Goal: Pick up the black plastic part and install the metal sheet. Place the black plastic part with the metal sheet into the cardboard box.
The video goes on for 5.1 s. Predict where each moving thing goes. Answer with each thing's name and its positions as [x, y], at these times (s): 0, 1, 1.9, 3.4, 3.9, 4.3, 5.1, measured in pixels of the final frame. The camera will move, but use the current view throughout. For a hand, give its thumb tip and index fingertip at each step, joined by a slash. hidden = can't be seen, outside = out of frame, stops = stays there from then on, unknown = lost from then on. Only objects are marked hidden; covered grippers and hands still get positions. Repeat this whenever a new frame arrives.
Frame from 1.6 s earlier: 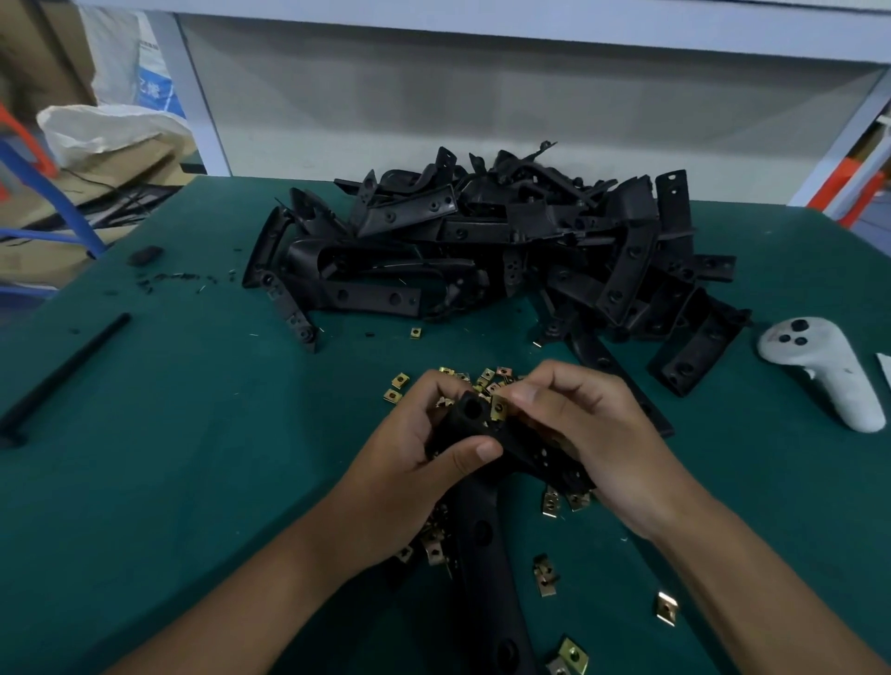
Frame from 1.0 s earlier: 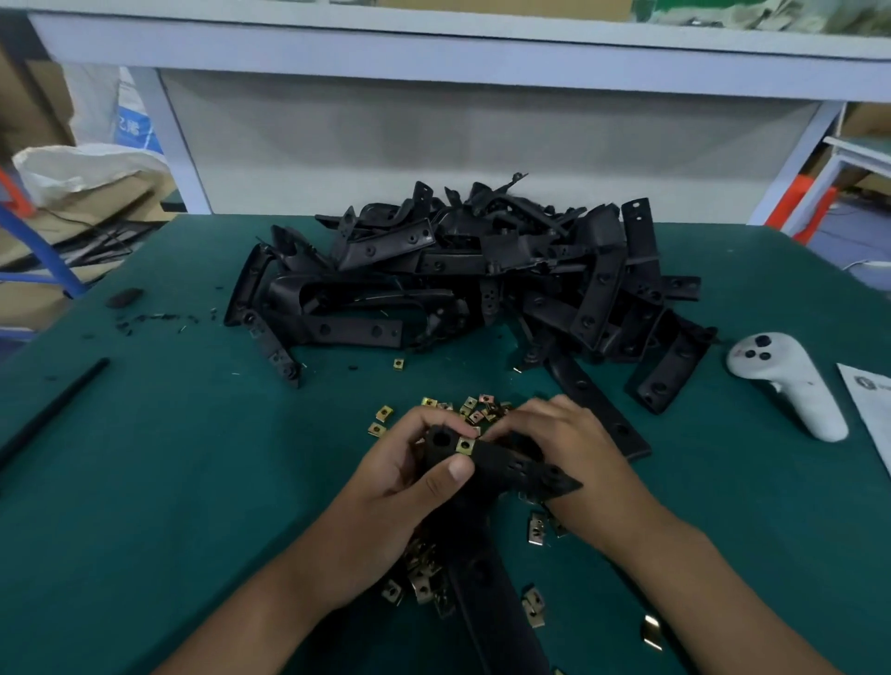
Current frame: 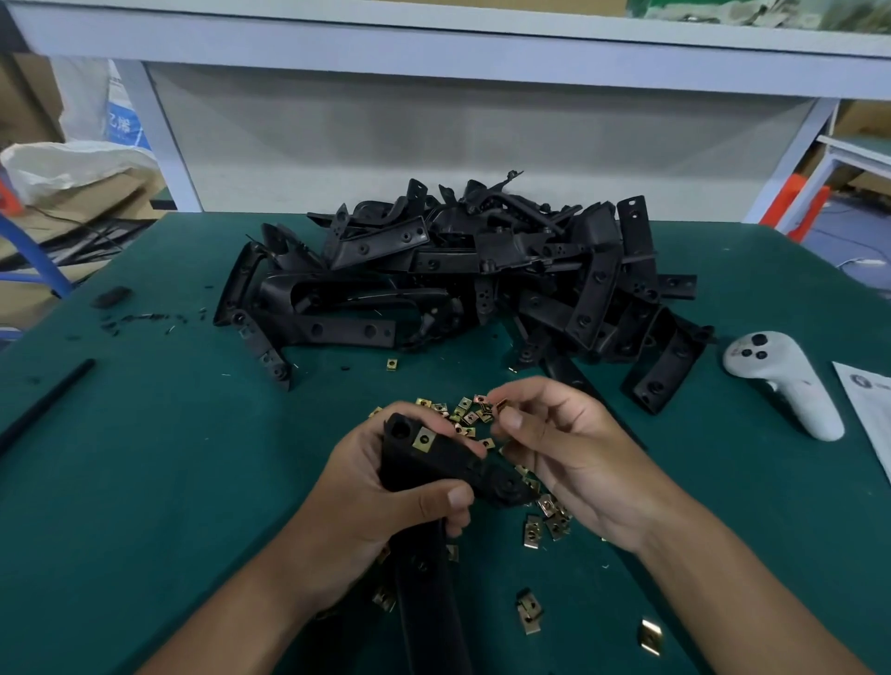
black plastic part: [422, 536] [424, 535] [428, 536] [456, 535] [726, 616] outside hidden
black plastic part: [568, 372] [568, 372] [568, 372] [568, 372] [568, 372] [568, 372] [582, 391]
brass metal clip: [423, 440] [425, 439] [425, 436] [422, 426] [643, 489] outside hidden
brass metal clip: [498, 409] [485, 441] [484, 449] [477, 435] [746, 508] hidden hidden
left hand: [469, 493]/[450, 445] [481, 492]/[453, 440] [471, 483]/[453, 440] [452, 443]/[446, 424] [680, 545]/[694, 483] outside [341, 378]/[370, 409]
right hand: [505, 421]/[487, 396] [492, 441]/[475, 424] [492, 445]/[479, 436] [475, 447]/[474, 425] [734, 523]/[734, 466] unknown

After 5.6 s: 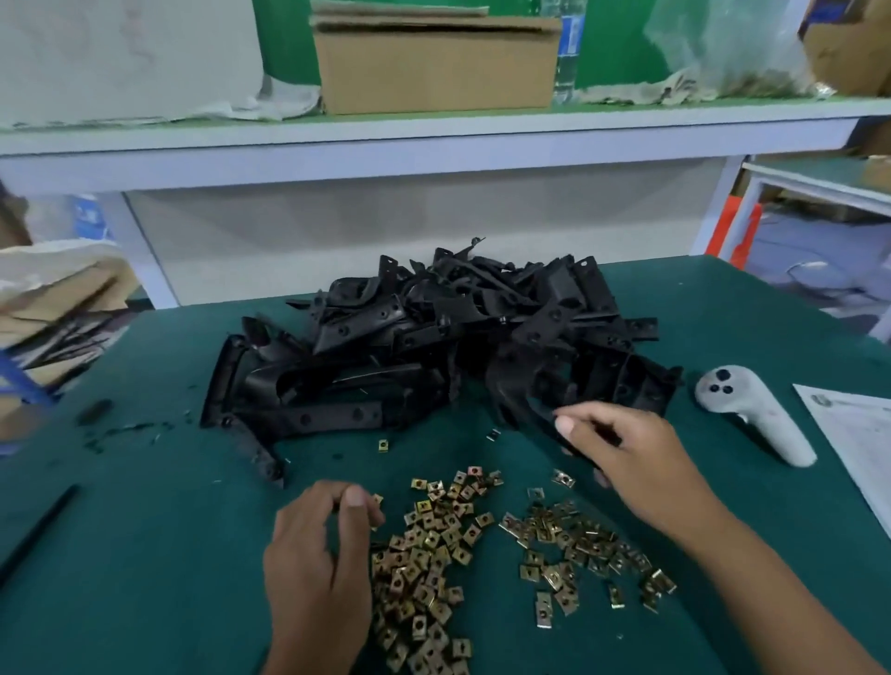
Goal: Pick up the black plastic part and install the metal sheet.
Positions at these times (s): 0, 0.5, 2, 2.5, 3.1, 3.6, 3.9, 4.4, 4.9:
black plastic part: [536, 397] [421, 535] [441, 594] [488, 635] [505, 644] [488, 637] [493, 639] [495, 651] [485, 634]
brass metal clip: hidden hidden [494, 479] [491, 494] [488, 537] [488, 533] [485, 539] [491, 550] [476, 546]
left hand: [347, 488]/[375, 517] [401, 486]/[407, 457] [450, 522]/[490, 514] [489, 568]/[512, 567] [501, 579]/[536, 578] [497, 578]/[528, 584] [492, 581]/[528, 575] [503, 586]/[528, 583] [486, 565]/[520, 555]
right hand: [566, 418]/[549, 421] [453, 529]/[444, 515] [502, 474]/[481, 470] [497, 500]/[485, 488] [488, 530]/[472, 527] [489, 526]/[476, 526] [491, 529]/[471, 525] [491, 538]/[480, 545] [507, 498]/[463, 522]

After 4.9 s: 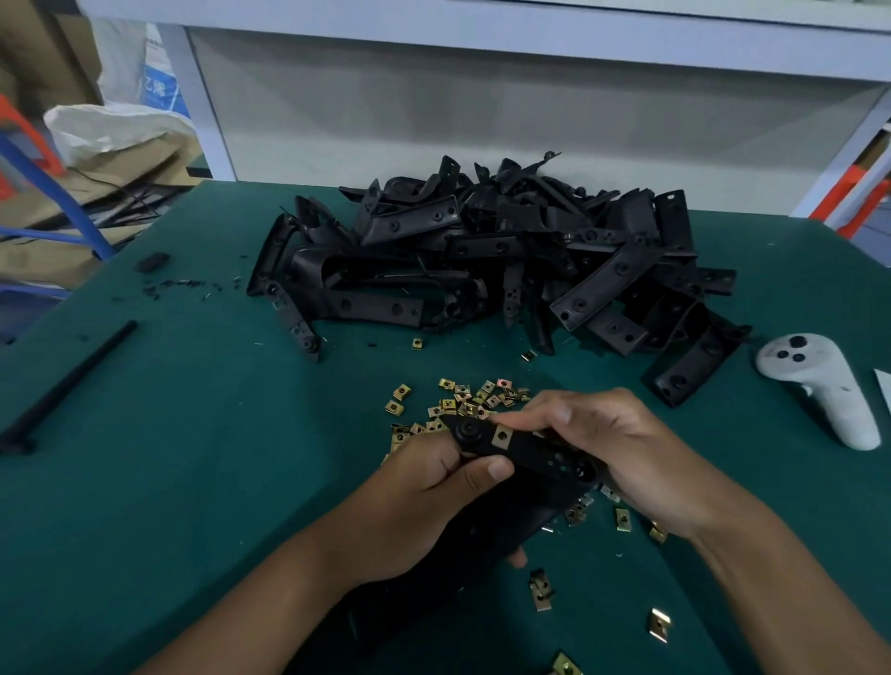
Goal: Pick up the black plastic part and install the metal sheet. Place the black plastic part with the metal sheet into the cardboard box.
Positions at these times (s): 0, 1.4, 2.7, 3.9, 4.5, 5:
black plastic part: [490, 522] [474, 515] [476, 509] [470, 510] [471, 487] outside
brass metal clip: [501, 437] [466, 426] [473, 435] [474, 437] [472, 404] outside
brass metal clip: hidden [545, 398] [547, 394] [528, 431] [533, 401] outside
left hand: [509, 455]/[543, 455] [507, 450]/[528, 443] [516, 453]/[522, 466] [510, 459]/[517, 463] [491, 429]/[471, 373] outside
right hand: [547, 394]/[493, 414] [551, 388]/[534, 361] [540, 398]/[533, 385] [522, 426]/[521, 424] [531, 422]/[519, 382] outside

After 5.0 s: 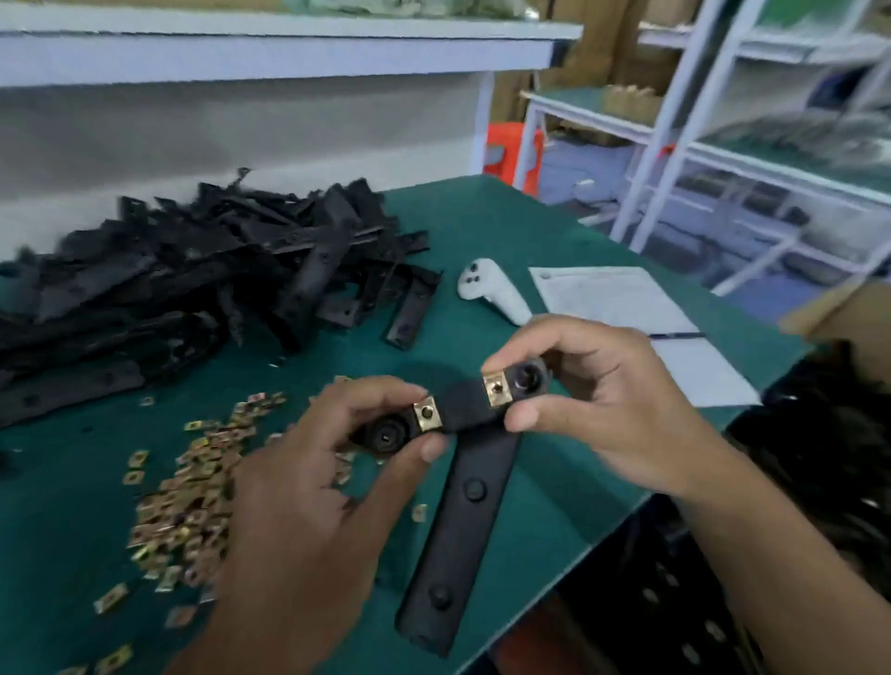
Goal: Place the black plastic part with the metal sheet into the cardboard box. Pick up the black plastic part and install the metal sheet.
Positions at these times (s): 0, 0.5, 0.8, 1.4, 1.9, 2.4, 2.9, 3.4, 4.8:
black plastic part: [471, 487] outside hidden hidden hidden hidden hidden hidden hidden
black plastic part: [313, 278] [313, 278] [313, 278] [327, 287] [396, 260] [85, 414] [150, 487] [198, 513] [216, 520]
brass metal clip: [427, 413] outside hidden hidden hidden hidden hidden hidden hidden
brass metal clip: [496, 388] outside hidden hidden hidden hidden hidden hidden hidden
left hand: [434, 435]/[428, 395] outside/[888, 522] [638, 467]/[620, 469] [140, 425]/[148, 466] [57, 427]/[114, 451] outside/[6, 409] [76, 424]/[81, 407] [180, 434]/[193, 434] [212, 444]/[220, 444]
right hand: [500, 405]/[486, 364] outside [793, 499]/[785, 489] [304, 329]/[301, 270] [348, 225]/[341, 221] [210, 512]/[201, 431] [232, 521]/[235, 517] [248, 391]/[226, 400] [263, 378]/[258, 396]

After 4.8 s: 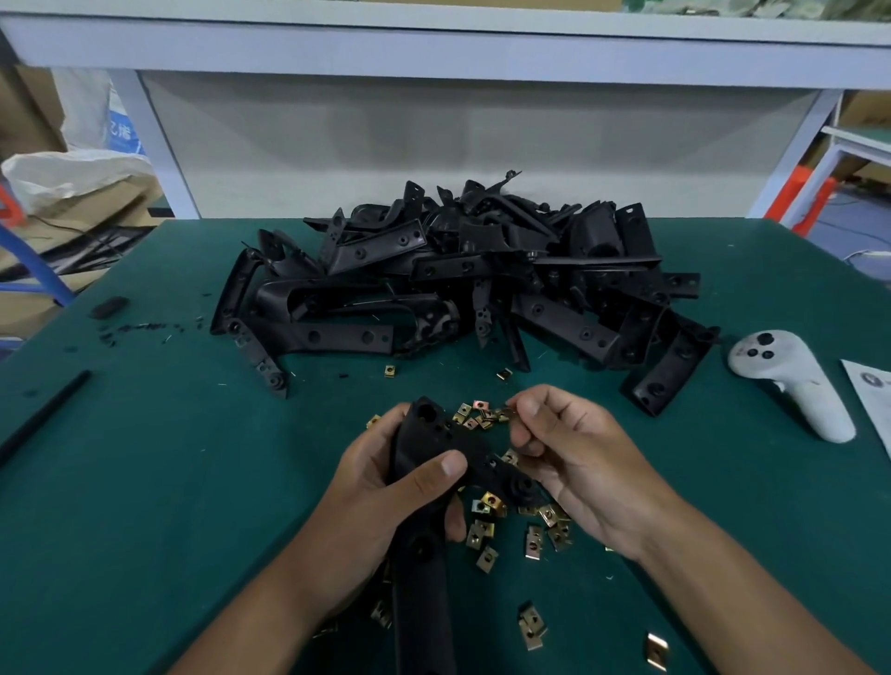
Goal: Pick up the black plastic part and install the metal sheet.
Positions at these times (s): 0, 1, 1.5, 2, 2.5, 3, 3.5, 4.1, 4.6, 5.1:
black plastic part: [423, 526] [446, 541] [445, 548] [436, 540] [417, 502] [415, 486] [410, 501] [416, 510] [425, 521] [420, 524]
brass metal clip: [508, 411] [489, 431] [489, 441] [479, 444] [429, 405] [420, 397] [393, 406] [408, 416] [433, 426] [433, 426]
brass metal clip: hidden hidden hidden hidden hidden [499, 412] [486, 418] [503, 415] [494, 437] [493, 439]
left hand: [461, 457]/[452, 451] [467, 460]/[482, 460] [476, 461]/[490, 454] [467, 453]/[480, 452] [426, 413]/[459, 427] [423, 409]/[448, 425] [463, 496]/[433, 403] [474, 497]/[449, 416] [483, 480]/[460, 418] [475, 486]/[457, 420]
right hand: [520, 400]/[506, 416] [495, 427]/[477, 421] [497, 428]/[478, 426] [496, 420]/[467, 417] [511, 471]/[479, 416] [516, 425]/[493, 408] [507, 433]/[484, 409] [507, 429]/[504, 393] [506, 445]/[503, 424] [494, 446]/[501, 429]

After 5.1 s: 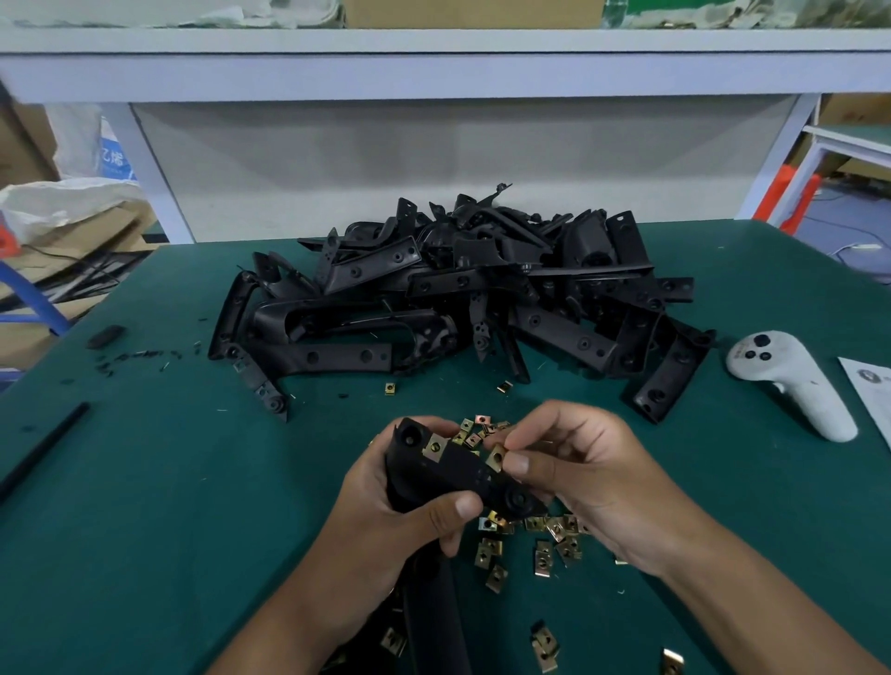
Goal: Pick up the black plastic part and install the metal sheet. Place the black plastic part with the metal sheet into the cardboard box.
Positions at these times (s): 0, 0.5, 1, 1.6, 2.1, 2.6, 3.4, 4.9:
brass metal clip: [436, 447] [440, 450] [437, 446] [442, 455] [431, 446] [442, 448] [410, 429] hidden
brass metal clip: [497, 458] [493, 464] [495, 446] [499, 468] [488, 460] [495, 469] [464, 446] hidden
left hand: [481, 506]/[460, 439] [489, 503]/[462, 444] [484, 503]/[457, 443] [481, 510]/[454, 446] [474, 496]/[460, 443] [484, 501]/[455, 469] [458, 464]/[434, 421] outside
right hand: [498, 465]/[505, 448] [489, 455]/[484, 446] [507, 443]/[492, 436] [497, 465]/[504, 468] [503, 458]/[501, 459] [495, 467]/[505, 473] [479, 494]/[471, 446] outside

